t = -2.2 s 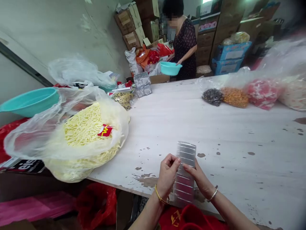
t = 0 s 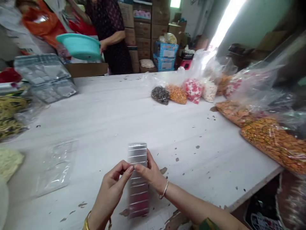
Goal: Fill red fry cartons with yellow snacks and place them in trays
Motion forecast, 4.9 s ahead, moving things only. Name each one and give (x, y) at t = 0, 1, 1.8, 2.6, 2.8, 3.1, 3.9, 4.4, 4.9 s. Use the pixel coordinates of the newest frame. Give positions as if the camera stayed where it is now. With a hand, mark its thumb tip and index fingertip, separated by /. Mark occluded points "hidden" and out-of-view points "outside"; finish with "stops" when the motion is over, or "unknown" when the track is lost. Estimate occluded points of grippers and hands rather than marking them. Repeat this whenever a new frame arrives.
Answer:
stack of clear plastic trays: (138, 179) (137, 190) (139, 195) (156, 164) (156, 164) (150, 171) (137, 186) (144, 187) (166, 162)
clear plastic tray: hidden hidden (130, 192) (107, 167) (100, 163) (91, 157) (86, 162) stops
left hand: (133, 169)/(130, 176) (135, 174)/(131, 182) (134, 173)/(135, 179) (101, 149)/(101, 151) unknown
right hand: (135, 168)/(139, 150) (137, 176)/(133, 169) (139, 174)/(133, 174) (160, 150)/(156, 154) (160, 146)/(154, 149) (152, 156)/(147, 154) (138, 168)/(138, 157) (146, 167)/(141, 168) (168, 147)/(164, 150)

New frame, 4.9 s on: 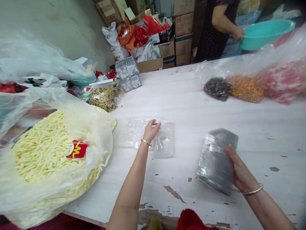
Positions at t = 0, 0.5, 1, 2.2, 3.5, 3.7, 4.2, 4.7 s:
stack of clear plastic trays: (218, 161) (196, 164) (203, 165) (233, 159) (275, 179) (271, 162) (265, 118) (292, 121)
left hand: (161, 123)/(158, 121) (195, 152)/(195, 156) (203, 151)/(198, 155) (188, 130)/(187, 129) (278, 153)/(273, 164) (272, 138)/(270, 145) (268, 100)/(257, 108) (218, 116)/(214, 119)
right hand: (226, 147)/(217, 148) (199, 151)/(195, 144) (205, 151)/(198, 145) (239, 146)/(227, 142) (275, 155)/(246, 155) (276, 140)/(248, 139) (265, 107)/(249, 106) outside/(289, 112)

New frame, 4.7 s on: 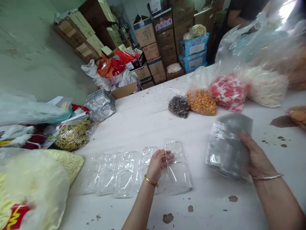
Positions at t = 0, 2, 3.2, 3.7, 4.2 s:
stack of clear plastic trays: (229, 148) outside outside outside hidden
clear plastic tray: (176, 167) (166, 173) stops
left hand: (166, 149)/(165, 152) (187, 157)/(178, 148) (216, 174)/(208, 183) outside (233, 153)/(226, 156)
right hand: (235, 134)/(227, 137) (297, 222)/(277, 210) outside/(290, 224) outside/(237, 211) unknown

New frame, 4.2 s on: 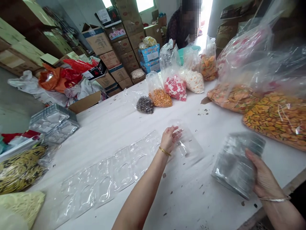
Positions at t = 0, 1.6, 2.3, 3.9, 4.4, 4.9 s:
stack of clear plastic trays: hidden (237, 170) (231, 180) (240, 174) (257, 168) (243, 168)
clear plastic tray: (186, 143) (170, 138) stops
clear plastic tray: hidden (189, 128) (185, 124) stops
left hand: (175, 126)/(174, 129) (189, 124)/(179, 121) (237, 154)/(226, 160) (242, 142)/(235, 152) (197, 105)/(199, 108) (211, 115)/(205, 111)

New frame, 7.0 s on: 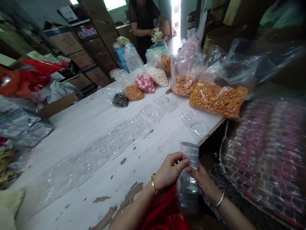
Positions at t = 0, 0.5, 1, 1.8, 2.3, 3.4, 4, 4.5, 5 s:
stack of clear plastic trays: (188, 179) (196, 188) (193, 190) (188, 195) (179, 200) (182, 195) outside (174, 203) outside
clear plastic tray: hidden (168, 171) (183, 136) stops
clear plastic tray: hidden hidden hidden (159, 180) (169, 150) stops
clear plastic tray: hidden hidden hidden hidden hidden (150, 163) (139, 178) stops
clear plastic tray: hidden hidden hidden hidden hidden hidden hidden (125, 193) (122, 185)
left hand: (192, 162)/(190, 167) (165, 154)/(165, 160) (175, 155)/(174, 153) (149, 163)/(151, 168) (155, 168)/(157, 165) (138, 162)/(138, 160) (138, 222)/(137, 226) (109, 184)/(113, 185) outside
right hand: (188, 166)/(185, 155) (202, 170)/(195, 172) unknown

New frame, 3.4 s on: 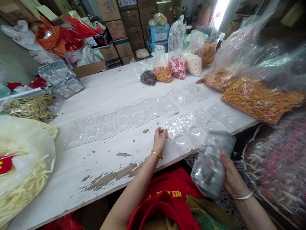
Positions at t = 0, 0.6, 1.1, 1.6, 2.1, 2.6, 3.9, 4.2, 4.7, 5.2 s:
stack of clear plastic trays: (212, 164) (177, 178) (203, 167) (160, 175) (155, 178) (160, 176) (143, 179) (128, 193) (154, 174) (130, 182)
clear plastic tray: (176, 135) (170, 141) stops
clear plastic tray: hidden hidden (150, 151) (150, 143) stops
clear plastic tray: hidden hidden hidden hidden (152, 176) (136, 152) stops
clear plastic tray: hidden hidden hidden hidden hidden hidden hidden hidden (56, 192) (72, 182)
left hand: (167, 129)/(164, 129) (180, 165)/(173, 170) (140, 139)/(140, 141) (161, 170)/(160, 174) (141, 166)/(141, 171) (125, 148)/(123, 145) (102, 160)/(101, 156) (125, 183)/(125, 188) (57, 174)/(62, 174) (72, 170)/(73, 170)
right hand: (218, 152)/(209, 149) (176, 169)/(172, 159) (208, 152)/(199, 152) (158, 175)/(159, 160) (158, 171)/(156, 170) (158, 166)/(156, 157) (139, 174)/(141, 163) (122, 191)/(129, 166) (154, 157)/(149, 158) (121, 177)/(128, 160)

